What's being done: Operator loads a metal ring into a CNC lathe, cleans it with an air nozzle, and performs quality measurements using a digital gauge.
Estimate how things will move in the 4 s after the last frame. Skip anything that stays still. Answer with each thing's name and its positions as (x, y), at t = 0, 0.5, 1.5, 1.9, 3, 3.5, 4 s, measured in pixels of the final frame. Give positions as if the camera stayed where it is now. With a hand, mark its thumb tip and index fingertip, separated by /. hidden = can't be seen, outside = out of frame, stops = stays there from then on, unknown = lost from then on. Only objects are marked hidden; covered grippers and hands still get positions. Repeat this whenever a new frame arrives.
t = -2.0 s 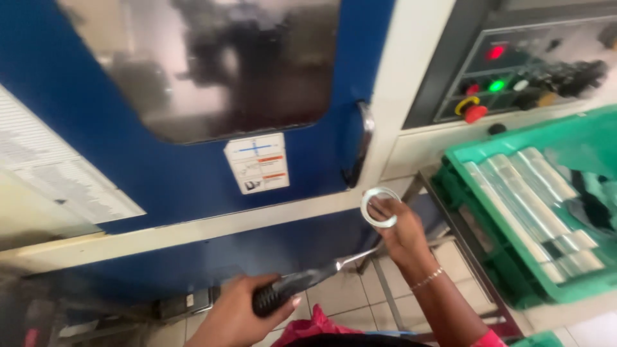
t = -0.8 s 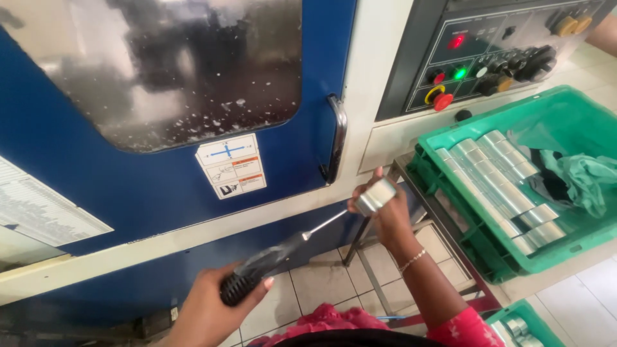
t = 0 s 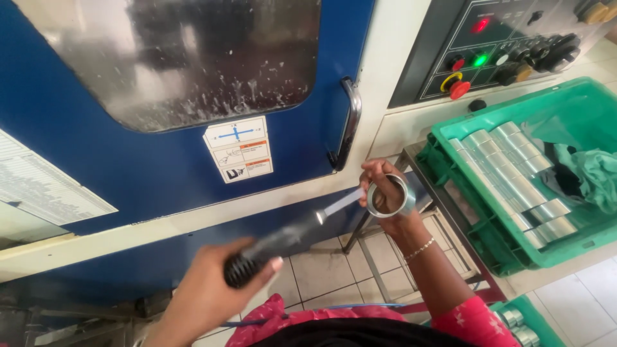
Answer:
black air blow gun: (270, 249) (286, 252) (237, 241) (198, 248) (289, 217) (497, 192) hidden
shiny metal ring: (390, 196) (387, 195) (365, 174) (320, 172) (419, 213) (445, 288) (317, 308)
left hand: (285, 266)/(265, 261) (295, 268)/(273, 259) (250, 258)/(224, 268) (219, 266)/(205, 267) (306, 236)/(283, 229) (507, 223)/(485, 199) (309, 320)/(309, 285)
right hand: (375, 166)/(367, 170) (366, 164)/(365, 173) (336, 140)/(347, 152) (292, 142)/(305, 153) (435, 201)/(420, 195) (466, 261)/(433, 273) unknown

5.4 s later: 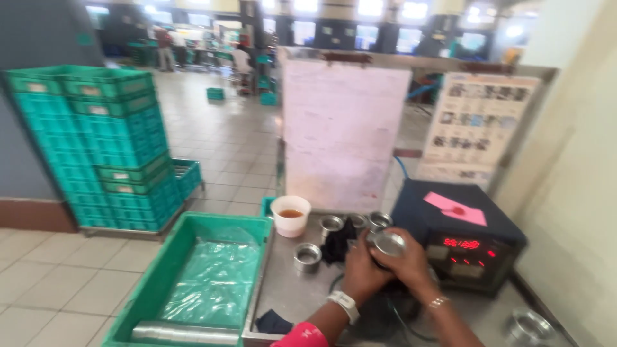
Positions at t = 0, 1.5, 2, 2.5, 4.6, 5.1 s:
shiny metal ring: (389, 245) (389, 249) (391, 251) (390, 251) (295, 276) (298, 283)
left hand: (400, 269)/(369, 228) (400, 272)/(375, 237) (403, 274)/(376, 237) (402, 275)/(375, 237) (305, 296)/(302, 262) outside/(404, 337)
right hand: (374, 253)/(385, 235) (408, 241)/(402, 242) (415, 247)/(413, 254) (417, 250)/(411, 262) unknown

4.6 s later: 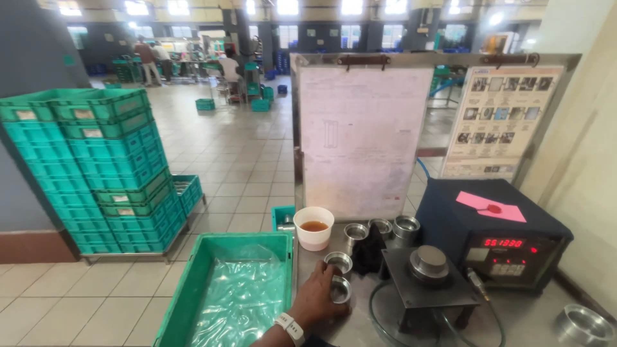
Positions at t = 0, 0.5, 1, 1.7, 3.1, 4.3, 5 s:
shiny metal ring: (337, 290) (353, 301) hidden hidden hidden hidden hidden
left hand: (348, 309)/(339, 273) outside unknown

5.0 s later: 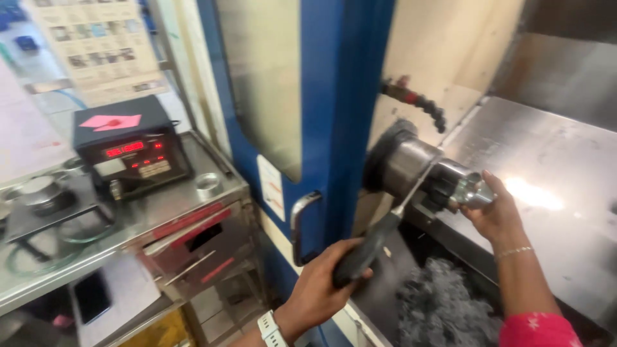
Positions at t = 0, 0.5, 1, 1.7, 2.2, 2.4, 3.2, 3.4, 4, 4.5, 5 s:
black air blow gun: (366, 251) (458, 228) (475, 222) (340, 183) (321, 168) (323, 169) (322, 165) (322, 169) (325, 167) stops
shiny metal ring: (479, 194) (477, 308) (508, 345) (469, 203) (459, 204) (448, 200) (449, 198) (449, 199) (449, 203) (449, 202) (449, 197)
shiny metal ring: (463, 191) (468, 313) outside (469, 212) (462, 214) hidden hidden hidden hidden hidden hidden
left hand: (360, 273)/(361, 237) (431, 238)/(428, 231) (444, 228)/(443, 224) (339, 215)/(335, 192) (335, 200)/(328, 187) (335, 200)/(326, 183) (335, 198)/(325, 181) (335, 198)/(325, 184) (337, 199)/(329, 189) (335, 200)/(327, 187) (339, 193)/(332, 184)
right hand: (486, 172)/(474, 176) (496, 292)/(469, 296) (527, 342)/(501, 336) (479, 196)/(469, 196) (470, 191)/(463, 197) (460, 195)/(460, 201) (459, 196)/(459, 204) (458, 196)/(458, 205) (458, 195)/(458, 202) (457, 195)/(460, 200) (453, 192)/(455, 193)

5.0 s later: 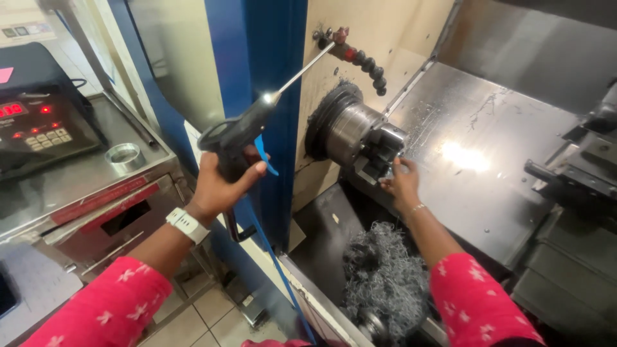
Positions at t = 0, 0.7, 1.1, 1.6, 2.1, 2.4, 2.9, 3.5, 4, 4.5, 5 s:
black air blow gun: (236, 135) (239, 143) (252, 146) (333, 235) outside outside outside outside outside outside outside
shiny metal ring: hidden (387, 248) outside outside outside outside outside outside outside outside outside
left hand: (264, 165)/(257, 155) (260, 175)/(257, 162) (271, 181)/(267, 176) (353, 276)/(338, 257) outside outside outside outside outside outside outside
right hand: (393, 159)/(396, 159) (394, 233)/(392, 235) outside unknown

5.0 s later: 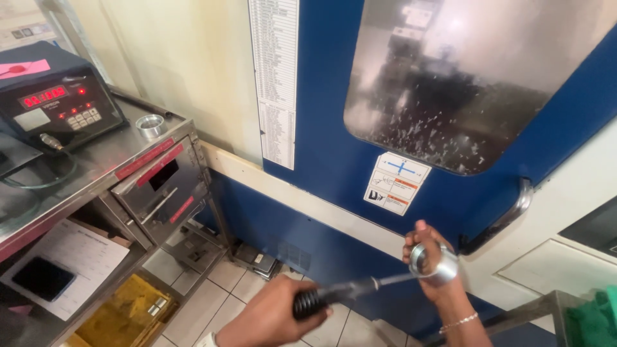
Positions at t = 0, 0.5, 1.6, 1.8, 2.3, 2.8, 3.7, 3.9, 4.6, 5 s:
black air blow gun: (328, 296) (319, 287) (303, 274) (306, 277) (321, 246) (364, 251) outside hidden hidden hidden
shiny metal ring: (434, 263) (440, 272) (424, 269) (440, 259) (448, 259) (489, 327) outside outside (106, 213) outside
left hand: (329, 315)/(320, 303) (322, 307)/(308, 306) (306, 292)/(292, 294) (307, 295)/(295, 299) (322, 263)/(302, 259) (359, 267)/(348, 256) outside outside outside (12, 157)/outside
right hand: (426, 223)/(422, 238) (430, 230)/(425, 250) (406, 231)/(408, 242) (446, 217)/(436, 234) (456, 223)/(445, 232) (488, 322)/(486, 322) outside (458, 343)/(429, 340) (104, 197)/(93, 204) outside

